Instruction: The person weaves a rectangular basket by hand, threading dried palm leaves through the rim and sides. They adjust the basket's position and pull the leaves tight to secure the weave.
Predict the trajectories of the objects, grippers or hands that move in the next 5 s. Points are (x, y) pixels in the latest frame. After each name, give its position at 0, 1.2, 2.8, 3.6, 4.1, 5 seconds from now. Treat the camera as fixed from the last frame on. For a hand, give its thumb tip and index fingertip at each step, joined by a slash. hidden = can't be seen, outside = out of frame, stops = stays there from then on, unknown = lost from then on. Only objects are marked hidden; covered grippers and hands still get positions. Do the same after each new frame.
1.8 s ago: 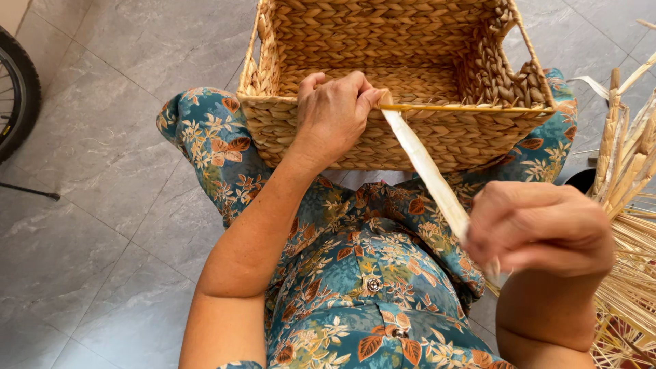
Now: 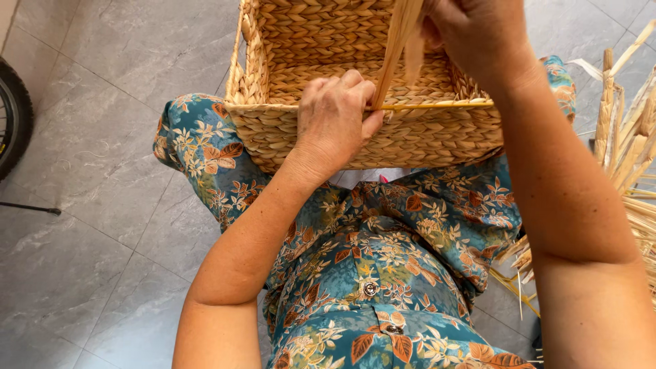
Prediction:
dried palm leaf strip: (400, 36) (384, 90) (422, 39) (398, 44) (398, 67) (420, 162)
left hand: (381, 114)/(372, 101) (382, 91)/(367, 93) (386, 111)/(376, 104) (376, 113)/(375, 87) (398, 91)/(382, 92) (385, 97)/(368, 94)
right hand: outside/(416, 12) (395, 142)/(394, 138) outside (401, 17)/(394, 40) (393, 132)/(400, 110) (395, 149)/(390, 144)

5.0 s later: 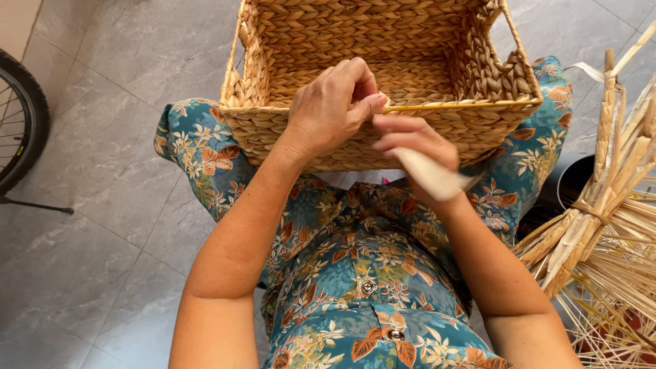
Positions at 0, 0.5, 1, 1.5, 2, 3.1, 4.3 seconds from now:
dried palm leaf strip: (418, 164) (495, 116) (422, 52) (410, 59) (399, 68) (414, 174) (430, 47)
left hand: (383, 99)/(367, 97) (382, 120)/(386, 110) (391, 107)/(382, 102) (394, 119)/(381, 95) (387, 124)/(379, 91) (400, 97)/(381, 100) (409, 113)/(406, 104)
right hand: (393, 151)/(388, 146) (478, 119)/(458, 122) unknown

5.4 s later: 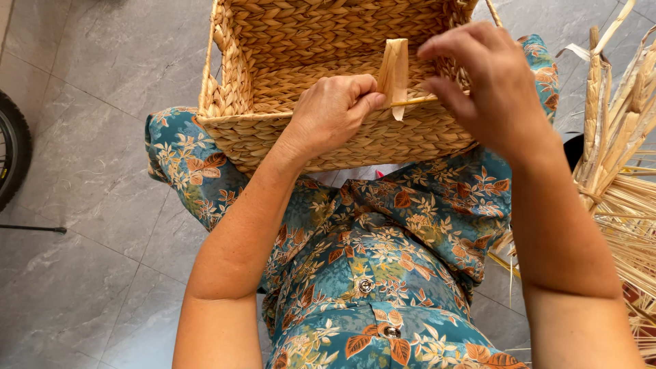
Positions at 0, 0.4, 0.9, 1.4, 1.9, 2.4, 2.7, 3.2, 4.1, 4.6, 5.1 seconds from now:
dried palm leaf strip: (396, 70) (398, 69) (401, 140) (454, 123) (433, 159) (404, 45) (419, 63) (406, 85) (422, 132) (459, 121) (434, 94)
left hand: (384, 96)/(372, 100) (387, 98)/(376, 98) (395, 94)/(377, 102) (393, 96)/(377, 90) (390, 105)/(396, 98) (404, 92)/(399, 94) (415, 110)/(403, 98) (404, 116)/(385, 99) (405, 100)/(389, 104) (406, 106)/(394, 97) (403, 110)/(400, 102)
right hand: (419, 94)/(420, 71) (399, 122)/(405, 117) (404, 173)/(412, 172) (428, 125)/(422, 118) (417, 142)/(409, 131) (427, 12)/(406, 6) (432, 41)/(424, 39) (412, 75)/(406, 68) (437, 160)/(445, 156) (448, 125)/(440, 121) (421, 83)/(418, 68)

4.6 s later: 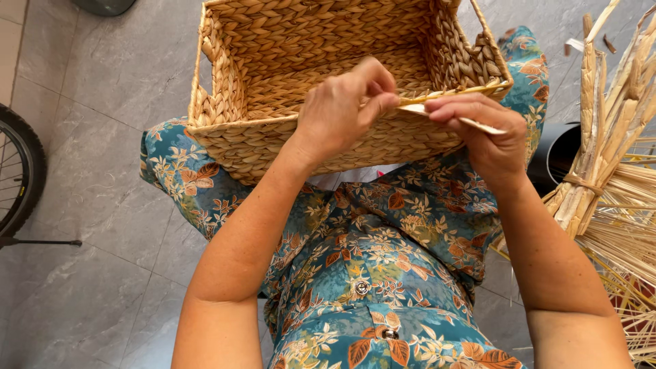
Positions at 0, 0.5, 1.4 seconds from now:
dried palm leaf strip: (451, 117) (423, 91) (410, 69)
left hand: (397, 105)/(385, 96) (394, 109)/(391, 101) (413, 105)/(399, 92)
right hand: (440, 121)/(431, 118) (408, 81)/(403, 66) (420, 55)/(416, 45)

